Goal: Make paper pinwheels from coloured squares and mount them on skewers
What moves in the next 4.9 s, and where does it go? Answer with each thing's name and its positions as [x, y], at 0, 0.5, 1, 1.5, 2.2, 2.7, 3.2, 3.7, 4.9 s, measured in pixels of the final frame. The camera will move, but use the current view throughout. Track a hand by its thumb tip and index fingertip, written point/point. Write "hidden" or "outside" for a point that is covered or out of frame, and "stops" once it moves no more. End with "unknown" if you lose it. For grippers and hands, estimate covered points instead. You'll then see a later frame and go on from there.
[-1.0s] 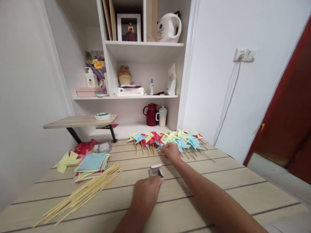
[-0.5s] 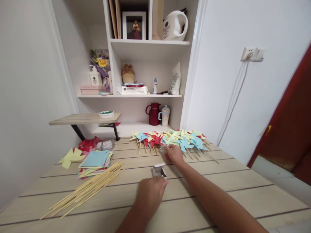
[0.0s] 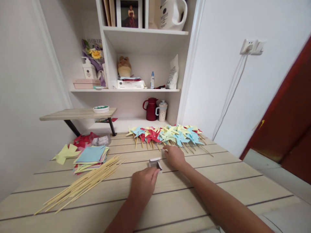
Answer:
small pin box: [155, 164] [155, 164] [155, 164] [157, 162] [157, 162] [157, 163] [159, 162] [160, 163] [183, 156]
left hand: [157, 170]/[157, 176] [157, 174]/[157, 181] [152, 169]/[152, 176] [153, 173]/[157, 171] [153, 173]/[157, 171] [153, 173]/[156, 174] [148, 171]/[152, 169] stops
right hand: [167, 152]/[164, 150] [163, 155]/[160, 153] [165, 148]/[162, 149] [158, 158]/[158, 160] [157, 159]/[154, 155] [157, 164]/[156, 164] [158, 161]/[159, 162] [158, 161]/[160, 163] [184, 149]/[188, 152]

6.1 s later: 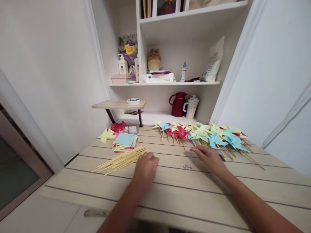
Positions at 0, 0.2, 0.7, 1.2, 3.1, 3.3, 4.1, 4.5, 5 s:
left hand: [156, 162]/[159, 165] [135, 148]/[139, 145] [133, 136]/[133, 138] [131, 141]/[130, 139] [132, 139]/[129, 141] [131, 139]/[127, 141] unknown
right hand: [193, 149]/[192, 153] [190, 150]/[189, 155] [190, 150]/[189, 156] [188, 152]/[188, 158] [187, 156]/[193, 163] stops

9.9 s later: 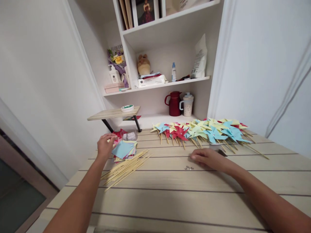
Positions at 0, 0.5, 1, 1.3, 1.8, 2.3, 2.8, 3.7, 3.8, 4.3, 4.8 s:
light blue paper square: [122, 150] [122, 150] [126, 149] [128, 149] [129, 150] [129, 147] [128, 147] [116, 131] [126, 125] [194, 142] [198, 141]
left hand: [116, 137]/[118, 140] [123, 154]/[125, 144] [121, 151]/[125, 150] [128, 152]/[129, 149] [128, 158]/[131, 150] [128, 156]/[129, 148] [128, 153]/[128, 150] [112, 135]/[114, 135] [123, 132]/[124, 131] [181, 153]/[189, 152] [160, 142]/[163, 141]
right hand: [191, 158]/[197, 164] [192, 160]/[199, 165] [192, 161]/[196, 166] [192, 161]/[196, 166] [192, 161]/[195, 166] [193, 162]/[196, 165] [193, 161]/[195, 165] [200, 140]/[196, 140] [200, 136]/[193, 139] [195, 139]/[190, 136] [200, 137]/[197, 134]

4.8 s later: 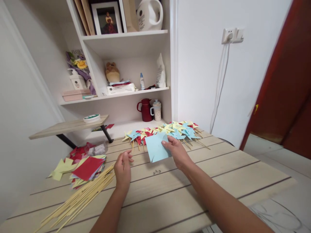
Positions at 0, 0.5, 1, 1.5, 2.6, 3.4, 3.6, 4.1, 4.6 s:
light blue paper square: [157, 147] [150, 157] [145, 160] [135, 147] [135, 152] [135, 149] [135, 149] [136, 149] [137, 155]
left hand: [127, 153]/[131, 151] [129, 152]/[143, 150] [130, 155]/[142, 156] [130, 152]/[132, 150] [131, 153]/[133, 145] [130, 153]/[135, 144] [133, 154]/[137, 144] [134, 154]/[139, 146] [140, 158]/[141, 153]
right hand: [161, 141]/[160, 139] [151, 147]/[150, 149] [143, 151]/[144, 152] [145, 151]/[147, 138] [150, 147]/[148, 137] [143, 158]/[139, 158] [143, 155]/[141, 157] [143, 153]/[144, 156] [142, 155]/[145, 160]

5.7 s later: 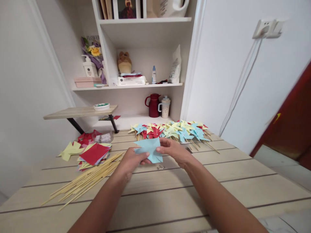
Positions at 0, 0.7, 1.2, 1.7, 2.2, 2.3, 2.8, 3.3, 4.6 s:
light blue paper square: [150, 150] [155, 137] [151, 141] [151, 142] [151, 143] [151, 143] [152, 142] [147, 145] [140, 146]
left hand: [152, 153]/[150, 155] [144, 144]/[147, 142] [151, 149]/[151, 151] [150, 148]/[150, 154] [150, 149]/[150, 154] [150, 149]/[150, 155] [148, 147]/[148, 145] [148, 148]/[148, 148] [142, 148]/[142, 151]
right hand: [155, 150]/[154, 145] [158, 138]/[158, 139] [153, 142]/[154, 142] [154, 140]/[153, 144] [153, 142]/[153, 144] [155, 140]/[153, 144] [153, 142]/[154, 142] [148, 147]/[149, 147] [146, 153]/[146, 155]

